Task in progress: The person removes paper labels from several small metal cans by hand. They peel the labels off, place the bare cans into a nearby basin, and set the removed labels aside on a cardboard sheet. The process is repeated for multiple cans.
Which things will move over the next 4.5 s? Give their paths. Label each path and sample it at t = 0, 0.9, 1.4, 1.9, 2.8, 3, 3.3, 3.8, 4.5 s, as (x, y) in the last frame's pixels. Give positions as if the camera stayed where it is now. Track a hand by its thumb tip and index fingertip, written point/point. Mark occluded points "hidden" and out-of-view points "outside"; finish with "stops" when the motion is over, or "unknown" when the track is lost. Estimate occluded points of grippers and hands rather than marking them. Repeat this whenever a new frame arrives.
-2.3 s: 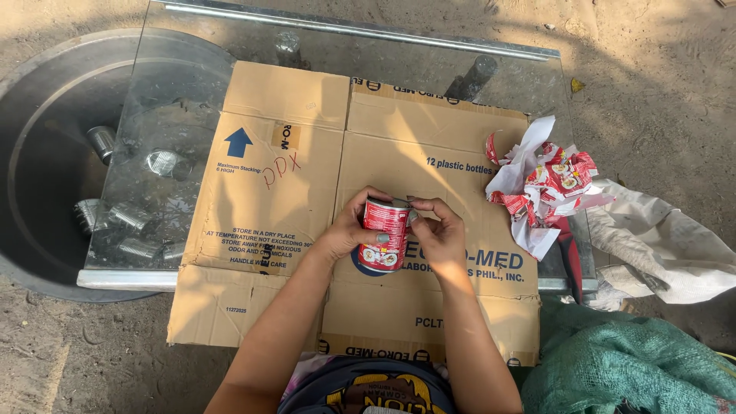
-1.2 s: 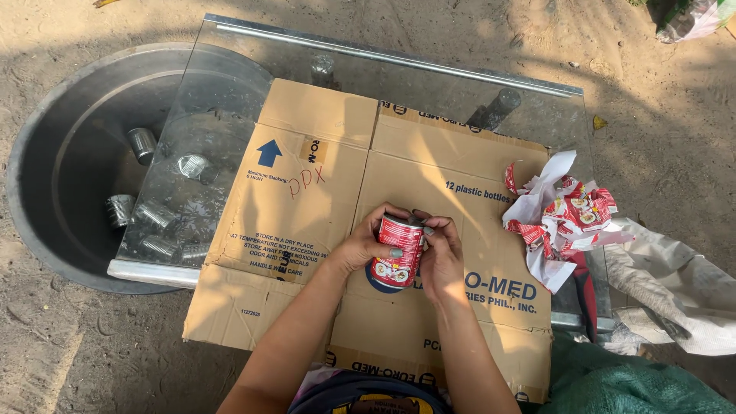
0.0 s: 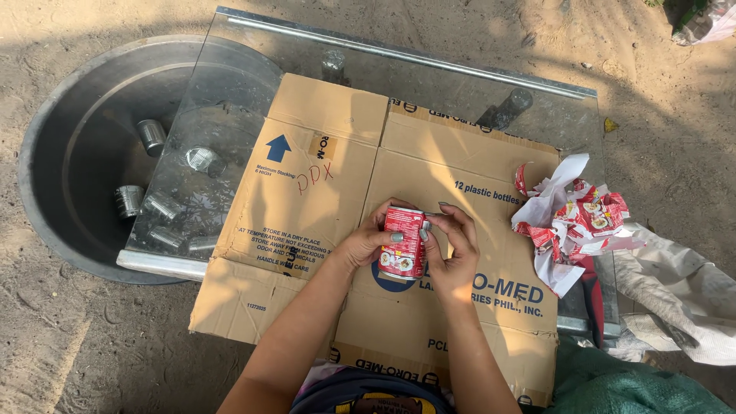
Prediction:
small metal can with red paper label: (403, 243) (399, 248) (399, 250) (403, 248) (407, 228) stops
left hand: (399, 242)/(410, 211) (401, 240)/(405, 218) (405, 240)/(408, 219) (405, 233)/(408, 220) (397, 212)/(403, 197) stops
right hand: (425, 230)/(428, 218) (427, 234)/(422, 222) (423, 237)/(422, 226) (426, 236)/(426, 223) (425, 255)/(420, 244) (426, 254)/(418, 248) (431, 248)/(424, 244) (428, 253)/(420, 248) (425, 250)/(425, 249)

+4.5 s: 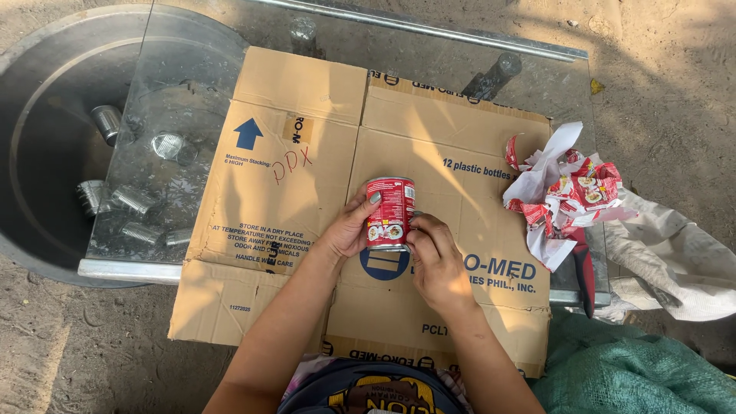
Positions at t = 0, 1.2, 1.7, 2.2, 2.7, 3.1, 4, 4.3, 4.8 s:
small metal can with red paper label: (389, 214) (389, 213) (391, 216) (391, 217) (392, 217) (392, 219) (392, 228) (392, 230) (388, 221)
left hand: (377, 195)/(383, 182) (378, 197)/(384, 181) (381, 198)/(387, 185) (381, 199)/(386, 184) (380, 201)/(386, 186) (381, 203)/(388, 187) (381, 211)/(391, 189) (379, 212)/(389, 192) (374, 203)/(386, 188)
right hand: (408, 239)/(408, 237) (418, 235)/(416, 240) (413, 239)/(414, 244) (414, 236)/(413, 243) (417, 232)/(417, 244) (417, 230)/(416, 244) (404, 240)/(415, 248) (415, 235)/(417, 254) (409, 249)/(416, 243)

